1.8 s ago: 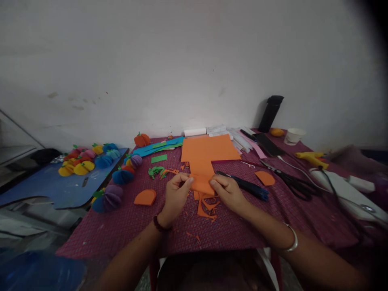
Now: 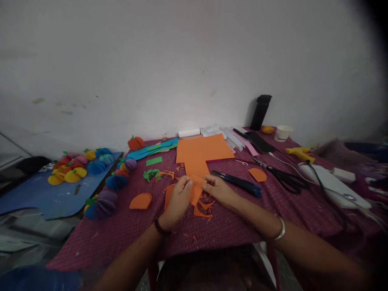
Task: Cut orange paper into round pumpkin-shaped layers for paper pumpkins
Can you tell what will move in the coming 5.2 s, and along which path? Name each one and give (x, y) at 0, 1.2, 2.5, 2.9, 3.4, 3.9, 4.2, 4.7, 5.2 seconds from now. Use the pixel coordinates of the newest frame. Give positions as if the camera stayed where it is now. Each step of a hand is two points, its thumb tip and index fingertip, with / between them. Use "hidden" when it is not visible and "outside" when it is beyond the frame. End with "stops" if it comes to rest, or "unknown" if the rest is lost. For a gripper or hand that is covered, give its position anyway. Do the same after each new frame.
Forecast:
small folded orange paper pieces: (196, 189) (199, 195) (199, 182) (197, 179) (200, 180) (201, 178) (199, 184) (194, 188) (192, 191)
left hand: (193, 181)/(194, 186) (197, 182)/(196, 189) (200, 185)/(200, 194) (196, 183)/(191, 194) (203, 189)/(193, 202) (190, 180)/(190, 182) (200, 187)/(198, 187) (188, 179)/(193, 183) (184, 174)/(192, 183)
right hand: (198, 187)/(201, 189) (199, 192)/(210, 198) (200, 186)/(199, 191) (201, 186)/(207, 190) (209, 177)/(209, 180) (206, 174)/(211, 179) (207, 174)/(204, 181) (199, 190)/(201, 190) (199, 196)/(198, 191)

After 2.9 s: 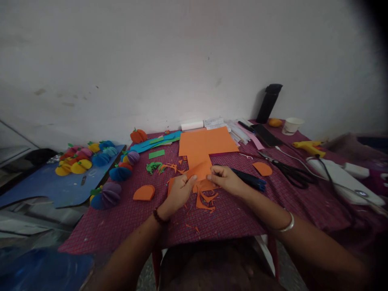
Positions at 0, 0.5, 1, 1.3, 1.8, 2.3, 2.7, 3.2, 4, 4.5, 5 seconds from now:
small folded orange paper pieces: (199, 172) (203, 173) (204, 171) (202, 177) (197, 181) (195, 184) (197, 184) (197, 183) (202, 179) (217, 165) (201, 178)
left hand: (199, 176)/(194, 187) (206, 182)/(195, 195) (193, 173)/(192, 175) (203, 180)/(201, 180) (191, 171)/(196, 176) (187, 167)/(195, 176) (192, 170)/(196, 177) (194, 170)/(199, 173) (200, 173)/(199, 178) (190, 179)/(191, 172) (200, 176)/(193, 179)
right hand: (204, 179)/(210, 183) (212, 170)/(212, 173) (210, 167)/(214, 173) (210, 167)/(207, 174) (202, 183)/(203, 184) (202, 189)/(201, 184) (204, 178)/(203, 174) (196, 194)/(197, 188) (207, 174)/(207, 177) (219, 157)/(220, 160) (204, 172)/(206, 174)

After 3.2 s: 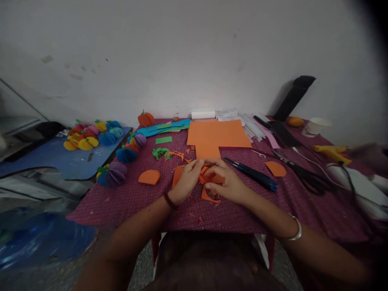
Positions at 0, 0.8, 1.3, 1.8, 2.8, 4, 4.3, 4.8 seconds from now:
small folded orange paper pieces: (207, 175) (212, 171) (231, 158) (211, 170) (213, 163) (206, 160) (210, 163) (211, 166)
left hand: (205, 160)/(209, 164) (211, 165)/(209, 169) (200, 169)/(201, 162) (211, 167)/(203, 169) (179, 172)/(185, 170) (202, 157)/(205, 152) (208, 173)/(213, 163) (210, 179)/(207, 169)
right hand: (205, 186)/(206, 180) (218, 166)/(217, 169) (234, 150)/(233, 153) (215, 164)/(216, 167) (212, 159)/(206, 154) (211, 159)/(216, 164) (217, 154)/(217, 162) (215, 157)/(213, 161)

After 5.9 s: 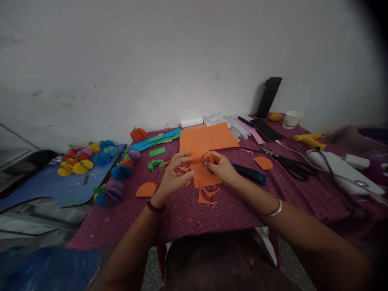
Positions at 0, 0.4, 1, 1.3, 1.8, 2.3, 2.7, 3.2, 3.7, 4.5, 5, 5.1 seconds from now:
small folded orange paper pieces: (198, 161) (197, 159) (194, 163) (194, 161) (193, 162) (193, 167) (194, 167) (195, 168) (204, 151) (194, 166) (203, 170) (210, 183)
left hand: (193, 171)/(193, 162) (179, 158)/(183, 150) (188, 164)/(190, 157) (193, 168)/(192, 155) (190, 167)/(191, 161) (190, 171)/(188, 166) (191, 164)/(192, 160) (198, 175)/(197, 162) (186, 169)/(187, 165) (189, 165)/(192, 164) (195, 170)/(191, 178) (202, 179)/(198, 185)
right hand: (203, 163)/(205, 162) (204, 162)/(204, 161) (205, 168)/(201, 166) (203, 166)/(203, 164) (204, 169)/(200, 168) (206, 172)/(199, 170) (204, 173)/(197, 169) (203, 165)/(204, 163) (214, 150)/(218, 152) (201, 171)/(196, 158) (202, 162)/(201, 166) (199, 168)/(198, 170)

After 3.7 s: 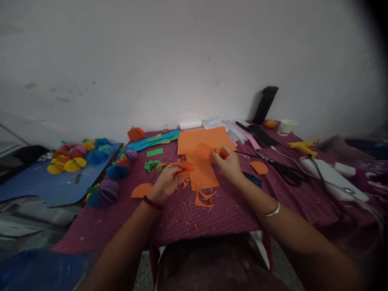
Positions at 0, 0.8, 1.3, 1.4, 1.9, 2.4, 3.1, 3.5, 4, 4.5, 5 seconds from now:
small folded orange paper pieces: (203, 154) (192, 168) (202, 173) (208, 186) (197, 175) (202, 185) (201, 181) (203, 175) (202, 172) (199, 180) (195, 174)
left hand: (184, 171)/(185, 167) (188, 167)/(190, 166) (193, 173)/(189, 180) (200, 182)/(196, 188) (195, 175)/(194, 170) (207, 195)/(208, 166) (207, 191)/(207, 165) (204, 188)/(202, 161) (204, 183)/(196, 157) (204, 177)/(210, 179) (185, 163)/(203, 166)
right hand: (213, 154)/(216, 156) (199, 173)/(195, 160) (200, 165)/(199, 168) (198, 171)/(196, 173) (196, 188)/(189, 178) (194, 180)/(191, 172) (196, 186)/(192, 177) (197, 187)/(193, 180) (200, 185)/(195, 180) (192, 192)/(193, 193) (189, 179)/(195, 191)

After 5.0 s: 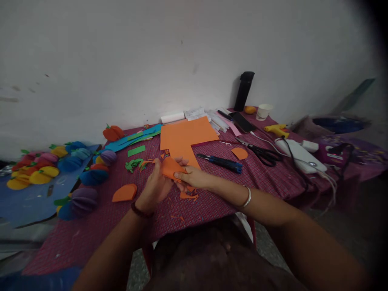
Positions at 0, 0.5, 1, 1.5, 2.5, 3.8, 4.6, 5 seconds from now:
small folded orange paper pieces: (173, 169) (174, 163) (171, 163) (175, 163) (215, 149) stops
long orange paper strip: (184, 156) (184, 156) (184, 156) (184, 156) (184, 156) (174, 157) (179, 171) (187, 177)
left hand: (163, 158)/(184, 159) (173, 164)/(169, 174) (170, 160)/(171, 174) (169, 164)/(162, 172) (181, 175)/(179, 176) (168, 173)/(173, 157) (186, 190)/(192, 181) (181, 174)/(186, 173)
right hand: (170, 175)/(178, 186) (173, 171)/(178, 177) (174, 168)/(174, 177) (177, 169)/(180, 176) (210, 146)/(208, 141) (193, 162)/(191, 165) unknown

